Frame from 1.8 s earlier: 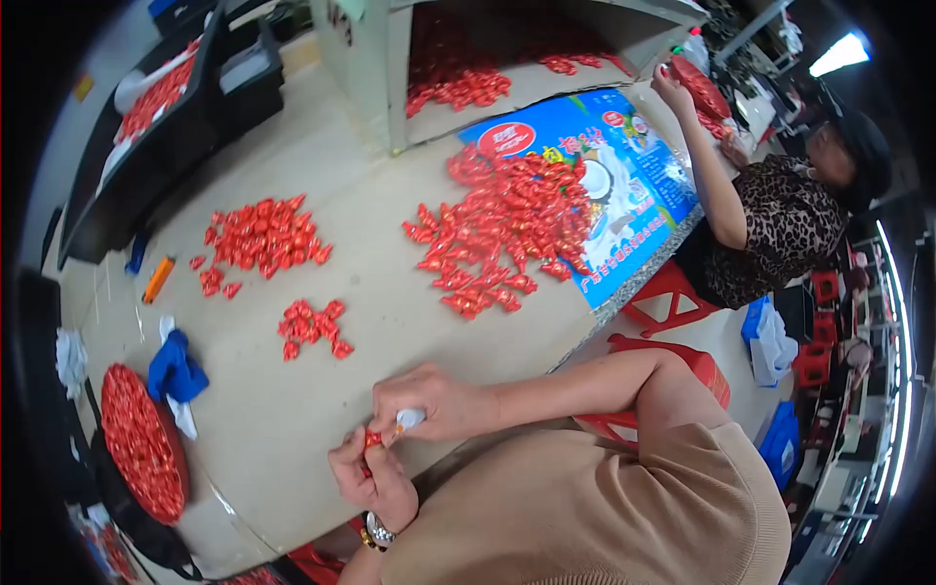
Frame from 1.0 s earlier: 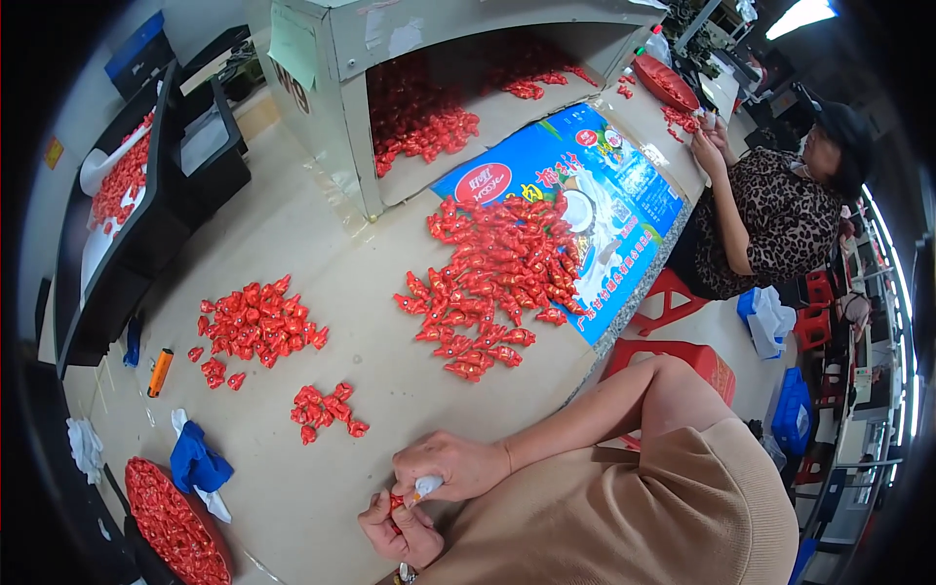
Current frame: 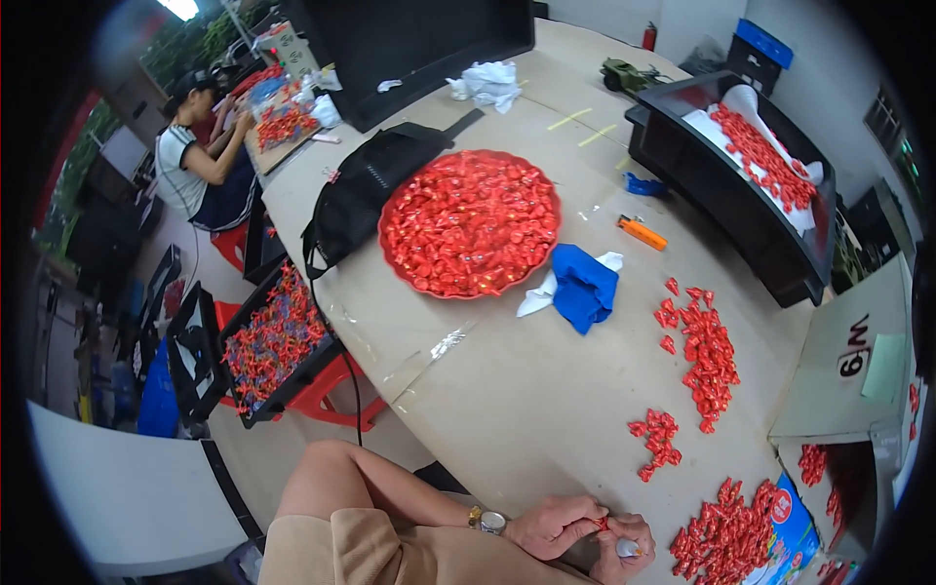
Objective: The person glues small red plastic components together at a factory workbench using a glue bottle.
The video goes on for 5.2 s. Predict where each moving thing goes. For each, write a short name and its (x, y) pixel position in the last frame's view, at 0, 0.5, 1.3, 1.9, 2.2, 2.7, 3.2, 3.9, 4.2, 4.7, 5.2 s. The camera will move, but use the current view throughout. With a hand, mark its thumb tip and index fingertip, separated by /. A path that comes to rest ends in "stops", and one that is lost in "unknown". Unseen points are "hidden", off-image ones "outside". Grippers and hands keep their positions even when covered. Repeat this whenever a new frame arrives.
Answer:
white glue bottle with orange needle tip: (626, 548) (629, 549) (633, 545) (640, 531) (647, 535) (653, 525) (655, 541) (659, 574) (623, 555) (647, 540) (625, 529)
joined two-part red plastic piece: (603, 522) (605, 523) (610, 519) (611, 508) (624, 517) (619, 463) (653, 483) hidden hidden hidden hidden
small red plastic cone: hidden hidden hidden hidden hidden hidden hidden hidden (621, 496) (623, 516) (619, 515)
left hand: (594, 522)/(599, 515) (596, 525)/(603, 517) (598, 523)/(605, 519) (601, 509)/(603, 504) (609, 515)/(609, 511) (615, 457)/(611, 452) (654, 474)/(647, 468) (706, 491)/(695, 501) (653, 454)/(659, 486) (623, 464)/(636, 489) (614, 514)/(634, 504)
right hand: (593, 532)/(607, 527) (601, 532)/(611, 525) (603, 529)/(615, 521) (614, 510)/(623, 511) (626, 516)/(633, 511) (631, 509)/(639, 497) (635, 520)/(642, 516) (643, 549)/(655, 549) (587, 539)/(621, 526) (634, 518)/(631, 509) (634, 512)/(621, 513)

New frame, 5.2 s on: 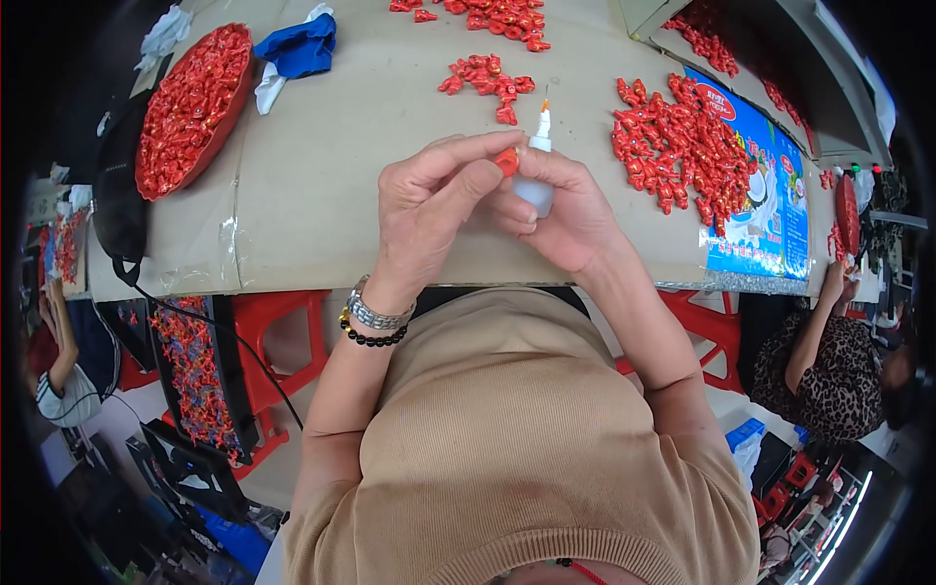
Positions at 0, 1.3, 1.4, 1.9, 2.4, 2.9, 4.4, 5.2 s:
white glue bottle with orange needle tip: (535, 175) (528, 135) (523, 137) (518, 140) (519, 140) (523, 137) stops
small red plastic cone: (506, 162) (413, 139) (414, 142) stops
left hand: (491, 158)/(508, 136) (390, 138)/(433, 139) (384, 138)/(431, 142) (384, 137)/(431, 152) (383, 136)/(431, 156) (388, 141)/(431, 149) (402, 144)/(421, 130) (414, 149)/(416, 129)
right hand: (522, 147)/(511, 162) (517, 157)/(532, 119) (512, 157)/(521, 123) (512, 158)/(521, 127) (514, 157)/(520, 128) (519, 154)/(525, 122) stops

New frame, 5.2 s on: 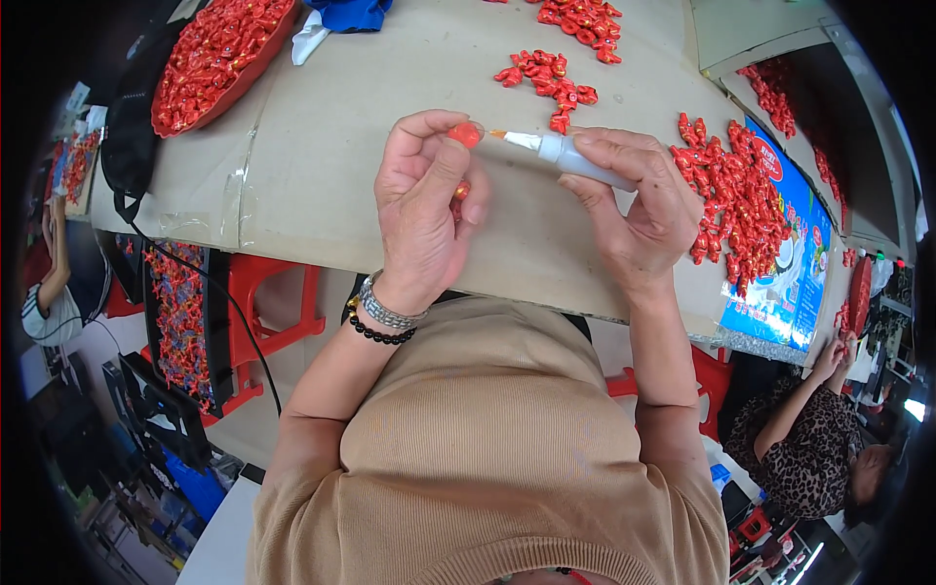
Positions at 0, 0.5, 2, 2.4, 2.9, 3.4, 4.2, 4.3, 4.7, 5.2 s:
white glue bottle with orange needle tip: (582, 158) (572, 163) (583, 157) (580, 159) (578, 159) (611, 140) (661, 115) (680, 117) (627, 89) (645, 115)
left hand: (456, 139)/(463, 117) (447, 135)/(451, 115) (435, 127)/(479, 133) (424, 124)/(467, 130) (420, 123)/(467, 138) (420, 123)/(468, 132) (431, 128)/(469, 125) (434, 129)/(470, 122) (446, 132)/(473, 121) (449, 130)/(477, 122)

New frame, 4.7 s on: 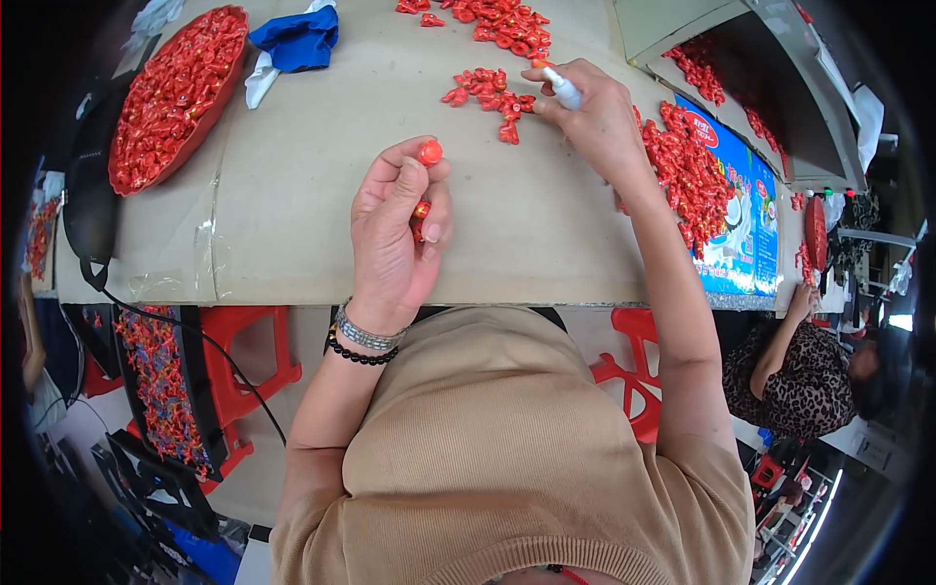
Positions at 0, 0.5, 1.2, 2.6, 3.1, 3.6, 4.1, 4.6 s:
white glue bottle with orange needle tip: (565, 92) (585, 113) (545, 117) (559, 160) (555, 163) (550, 168) (551, 170) (549, 179)
small red plastic cone: (430, 152) (437, 153) (437, 154) (456, 159) (461, 162) (459, 165) (460, 162) (467, 165)
small red and gold plastic component: (526, 104) (535, 114) (484, 133) (481, 150) (477, 154) stops
small red plastic cone: (421, 211) (423, 209) (425, 211) (442, 213) (446, 213) hidden hidden hidden
left hand: (410, 157)/(432, 144) (413, 155)/(436, 143) (418, 158)/(433, 145) (432, 154)/(450, 169) (440, 155)/(449, 174) (441, 159)/(445, 173) (442, 158)/(446, 173) (452, 160)/(453, 175)
right hand: (542, 101)/(540, 85) (538, 123)/(538, 110) (495, 119)/(495, 117) (487, 151)/(496, 131) (488, 156)/(504, 144) (476, 173)/(493, 158) (482, 166)/(499, 151) (479, 171)/(500, 163)

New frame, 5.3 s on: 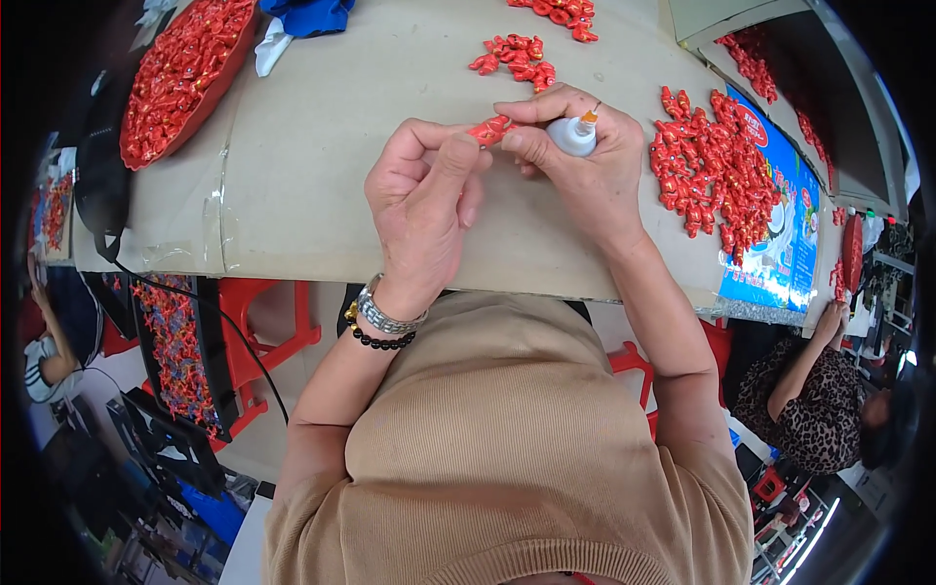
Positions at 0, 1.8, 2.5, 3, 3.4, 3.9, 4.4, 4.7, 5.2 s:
white glue bottle with orange needle tip: (572, 136) (572, 159) (675, 121) (694, 150) (692, 99) (591, 90) (576, 124) (565, 127) (561, 129)
small red plastic cone: (481, 135) (478, 158) (508, 133) hidden hidden hidden hidden hidden hidden
small red and gold plastic component: (499, 126) (492, 152) (531, 140) hidden hidden hidden hidden hidden hidden
small red plastic cone: hidden hidden hidden hidden (519, 129) (461, 120) (440, 114) (446, 118) (449, 119)
small red plastic cone: hidden hidden hidden hidden (503, 167) (453, 157) (438, 159) (443, 162) (444, 163)
left hand: (463, 131)/(470, 140) (479, 167)/(472, 142) (508, 139)/(507, 132) (649, 178)/(640, 167) (522, 125)/(536, 94) (426, 106)/(469, 102) (409, 109)/(445, 112) (416, 115)/(447, 119) (416, 114)/(450, 120)
right hand: (501, 135)/(505, 117) (493, 162)/(508, 146) (624, 75)/(624, 57) (631, 113)/(644, 94) (638, 89)/(666, 29) (569, 101)/(578, 58) (562, 139)/(585, 111) (556, 142)/(574, 116) (552, 141)/(569, 119)

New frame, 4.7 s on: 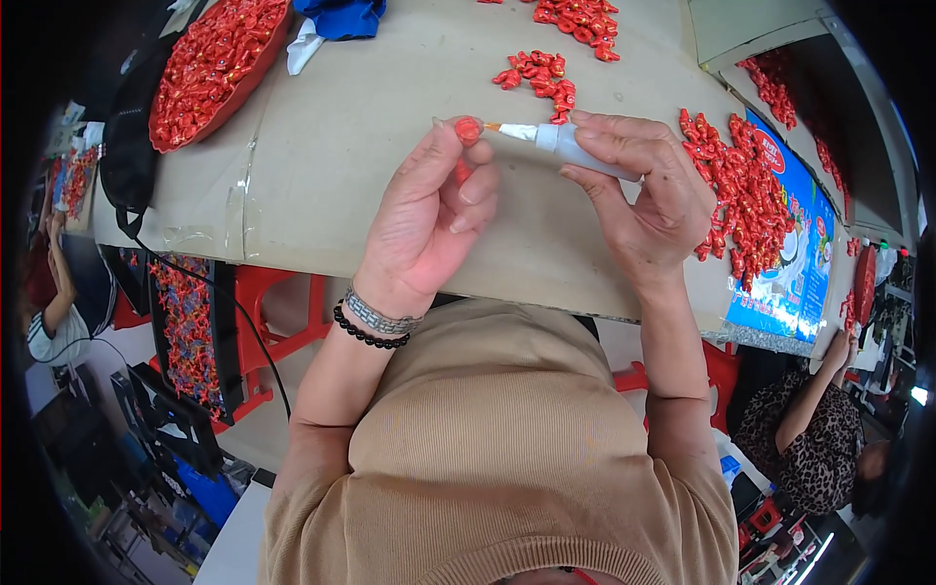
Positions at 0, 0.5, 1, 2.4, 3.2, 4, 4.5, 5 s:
small red plastic cone: (468, 130) (470, 131) (463, 131) (457, 129) (450, 126) (444, 126) (451, 130) (465, 137)
small red plastic cone: (462, 173) (463, 174) (453, 175) hidden hidden (442, 174) (446, 175) (454, 179)
left hand: (439, 126)/(469, 131) (439, 124)/(471, 133) (433, 127)/(463, 124) (449, 133)/(446, 118) (442, 132)/(436, 115) (419, 123)/(449, 120) (425, 127)/(459, 125) (437, 129)/(466, 128)

